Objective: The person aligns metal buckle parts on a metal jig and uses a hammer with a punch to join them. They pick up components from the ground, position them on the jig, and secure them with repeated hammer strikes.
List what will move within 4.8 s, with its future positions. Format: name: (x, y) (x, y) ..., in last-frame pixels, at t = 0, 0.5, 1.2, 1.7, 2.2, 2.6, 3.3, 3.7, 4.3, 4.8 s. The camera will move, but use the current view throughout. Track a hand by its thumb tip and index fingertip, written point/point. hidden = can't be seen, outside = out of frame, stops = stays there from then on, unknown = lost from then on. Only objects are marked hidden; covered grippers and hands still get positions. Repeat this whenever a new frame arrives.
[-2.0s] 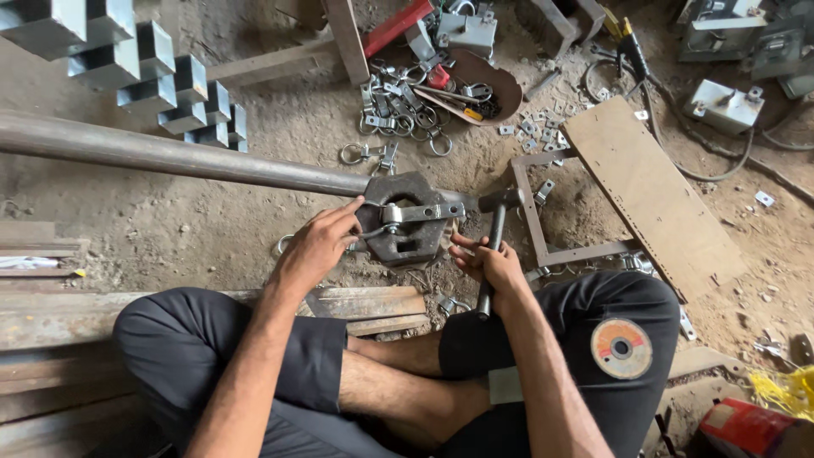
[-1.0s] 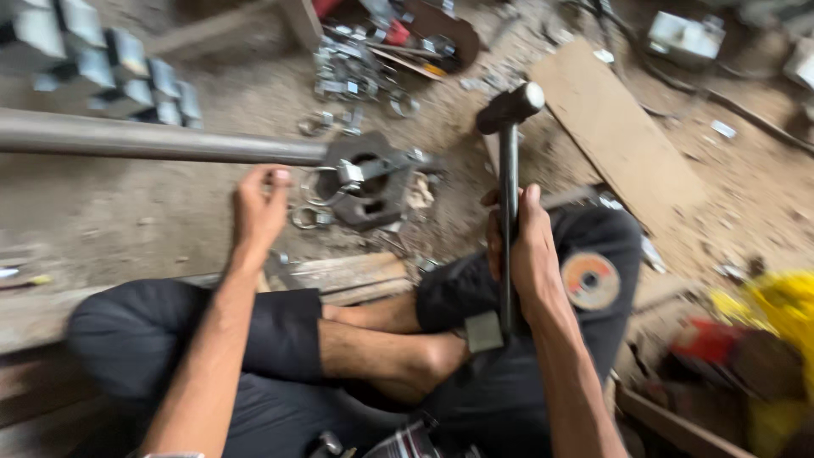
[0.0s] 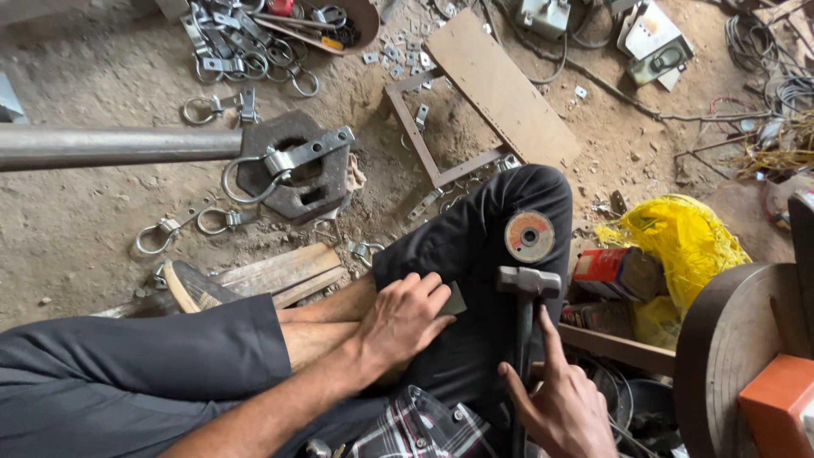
steel hammer: (524, 333) (501, 329) (450, 314) stops
orange abrasive disc: (529, 237) (529, 237) (529, 217) (465, 186) (408, 159) (363, 138) (370, 147) (361, 137) stops
pale green square plate: (449, 300) (373, 202) (293, 144) (258, 119) (272, 123) (294, 151) (292, 150) (240, 117) (292, 138) (300, 150)
metal strap with ring: (290, 159) (290, 159) (290, 159) (290, 159) (291, 145) (291, 154) (299, 158) (270, 148) (281, 145) (282, 149)
left hand: (451, 321)/(440, 303) (350, 187)/(359, 205) (302, 160)/(278, 137) (260, 119)/(238, 107) (281, 131)/(253, 108) (298, 162)/(280, 142) (299, 162)/(277, 135) (253, 126)/(217, 108) (303, 157)/(282, 132) (307, 171)/(295, 142)
right hand: (509, 367)/(559, 304) (494, 356)/(501, 287) (505, 224)/(532, 173) (403, 150)/(396, 136) (330, 136)/(337, 132) (328, 137)/(331, 122) (338, 142)/(341, 140) (322, 144)/(315, 117) (328, 135)/(323, 120) (329, 140)/(323, 117)

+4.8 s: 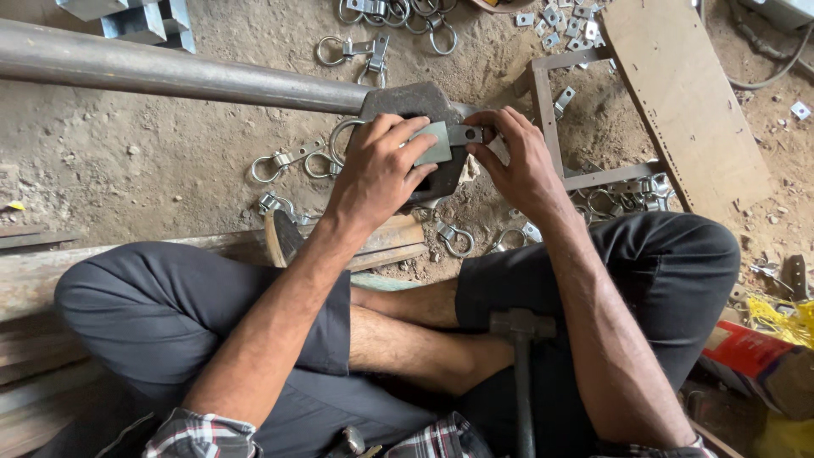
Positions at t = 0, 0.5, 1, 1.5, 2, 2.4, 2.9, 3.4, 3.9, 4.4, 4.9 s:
orange abrasive disc: (497, 149) (503, 151) (504, 150) (501, 151) (531, 133) (538, 131) (488, 132) (477, 135) (474, 138) (476, 121) (478, 135)
pale green square plate: (430, 144) (433, 141) (436, 140) (435, 139) (436, 139) (437, 138) (439, 137) (441, 135) (442, 138) (445, 136) (449, 130)
left hand: (432, 172)/(432, 139) (440, 166)/(438, 139) (442, 166)/(441, 139) (442, 165)/(441, 140) (443, 164)/(442, 141) (444, 160)/(441, 138) (442, 159)/(442, 137) (444, 156)/(445, 137) (439, 149)/(445, 137) (442, 157)/(446, 136) (441, 149)/(447, 137)
right hand: (468, 147)/(471, 121) (467, 150)/(468, 124) (467, 150)/(468, 124) (467, 150)/(466, 123) (529, 116)/(533, 80) (525, 131)/(529, 119) (478, 127)/(481, 128) (466, 132)/(466, 134) (467, 133)/(463, 132) (465, 117)/(467, 118) (468, 128)/(469, 132)

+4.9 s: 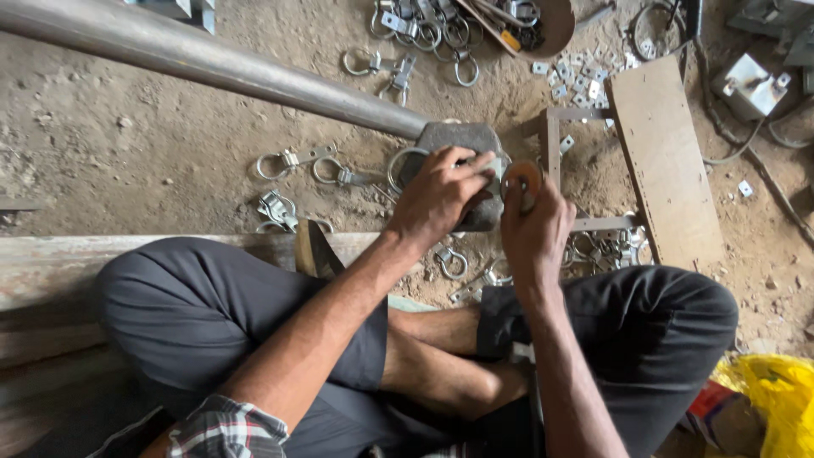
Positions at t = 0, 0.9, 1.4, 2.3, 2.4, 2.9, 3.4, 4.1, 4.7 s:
orange abrasive disc: (521, 186) (526, 185) (529, 175) (526, 185) (525, 178) (521, 188) (525, 180) (523, 163) (578, 221)
right hand: (515, 178)/(512, 180) (521, 177)/(513, 175) (521, 172)/(516, 171) (519, 180)/(516, 193) (517, 172)/(524, 188) (513, 183)/(515, 187) (520, 178)/(529, 176) (519, 165)/(521, 184) (572, 226)/(568, 235)

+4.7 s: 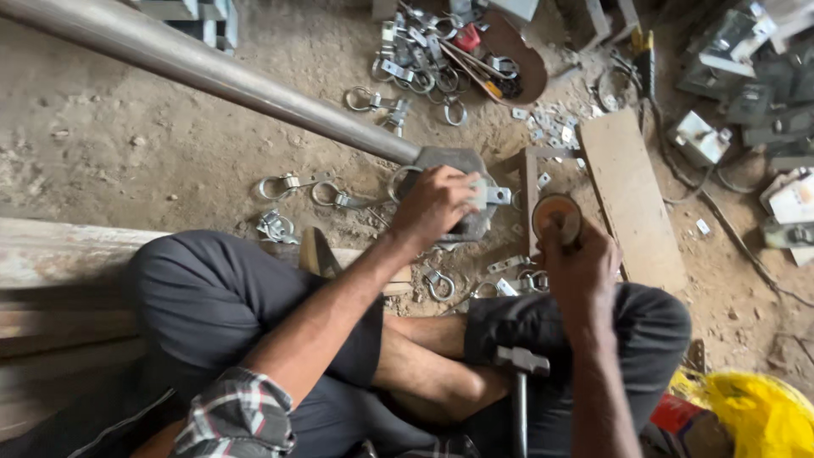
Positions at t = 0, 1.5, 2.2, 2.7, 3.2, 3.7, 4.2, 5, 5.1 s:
steel hammer: (520, 399) (520, 399) (520, 399) (508, 417) (498, 413) (496, 398) (488, 398) stops
orange abrasive disc: (556, 220) (651, 417) (603, 420) stops
pale green square plate: (474, 193) (596, 335) (636, 378) stops
steel chisel punch: hidden outside outside outside outside (512, 279) (629, 146) (650, 139) (662, 138)
left hand: (475, 209)/(473, 201) (591, 351)/(635, 335) (529, 316)/(526, 310) outside/(321, 447) outside/(305, 446) (417, 286)/(417, 279) (491, 161)/(493, 151) (493, 166)/(492, 157) (498, 167)/(496, 159)
right hand: (550, 226)/(547, 236) (651, 424)/(669, 407) (636, 425)/(630, 411) (489, 420)/(509, 362) (487, 415)/(510, 392) (473, 429)/(513, 438) (472, 433)/(502, 439) (474, 431)/(498, 423) (474, 433)/(497, 426)

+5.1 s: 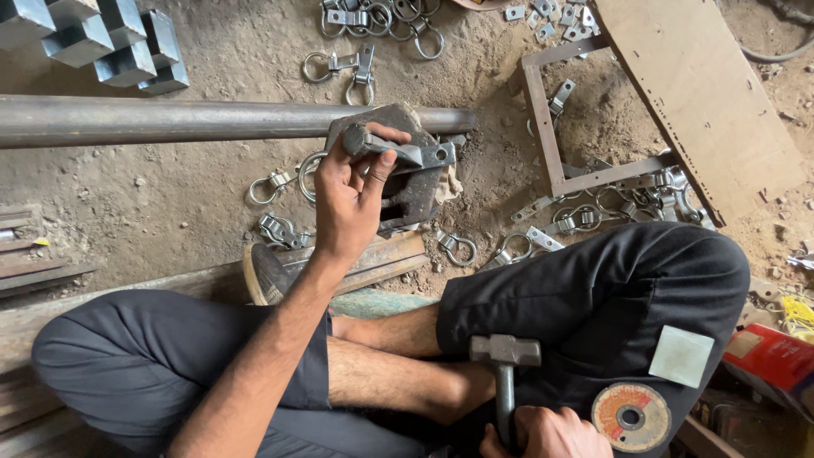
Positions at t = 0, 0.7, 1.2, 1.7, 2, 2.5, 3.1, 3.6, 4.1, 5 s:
steel hammer: (505, 394) (514, 402) (555, 390) (438, 268) (498, 241) (453, 294) (467, 138) (452, 114) (457, 108) (467, 143)
steel chisel punch: (383, 148) (350, 193) (321, 212) (309, 214) (329, 211) (332, 199) (139, 142) (286, 47) (324, 54) (252, 107)
metal strap with ring: (388, 164) (388, 164) (388, 164) (388, 164) (388, 164) (388, 164) (374, 172) (369, 155) (374, 152) (363, 173)
left hand: (393, 154)/(395, 142) (413, 162)/(414, 150) (428, 169)/(426, 150) (434, 169)/(431, 149) (437, 166)/(437, 148) (433, 163)/(436, 150) (358, 157)/(361, 151) (380, 153)/(380, 138) (387, 153)/(383, 138) (398, 161)/(395, 139)
right hand: (491, 436)/(520, 423) (503, 426)/(533, 423) (566, 409)/(542, 382) (477, 261)/(479, 278) (527, 251)/(524, 253) (509, 288)/(480, 308) (449, 148)/(459, 154) (441, 142)/(450, 164) (447, 139)/(454, 159) (478, 154)/(469, 187)

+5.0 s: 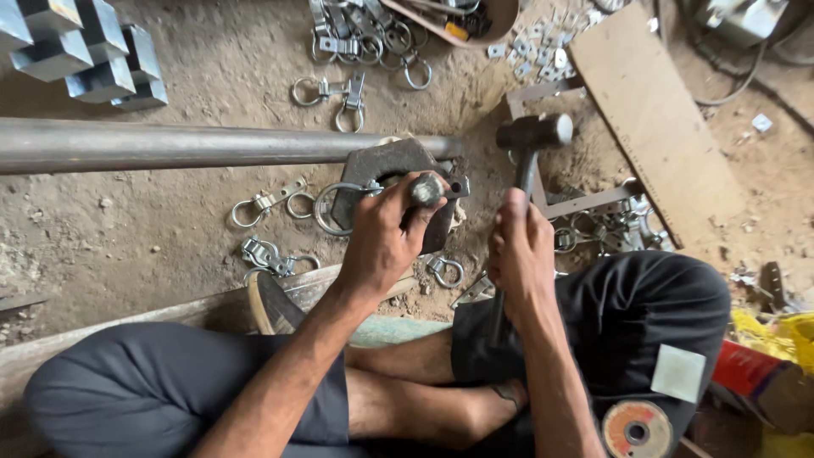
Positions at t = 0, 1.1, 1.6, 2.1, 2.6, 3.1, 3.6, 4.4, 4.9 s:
steel hammer: (523, 191) (514, 237) (498, 181) (494, 171) (496, 168) (497, 169) (499, 166) (500, 170) (515, 187)
steel chisel punch: (430, 191) (433, 194) (391, 186) (406, 186) (413, 185) (413, 186) (418, 191) (422, 184) (415, 184)
left hand: (443, 200)/(437, 178) (442, 203)/(439, 190) (406, 187)/(407, 176) (422, 192)/(419, 177) (428, 190)/(425, 175) (431, 191)/(426, 175) (434, 193)/(429, 178) (437, 186)/(437, 168) (430, 193)/(429, 177)
right hand: (513, 194)/(501, 224) (533, 259)/(498, 282) (466, 190)/(475, 210) (466, 183)/(479, 206) (469, 183)/(478, 206) (469, 181)/(479, 206) (468, 181)/(476, 204) (469, 186)/(483, 211) (514, 198)/(496, 232)

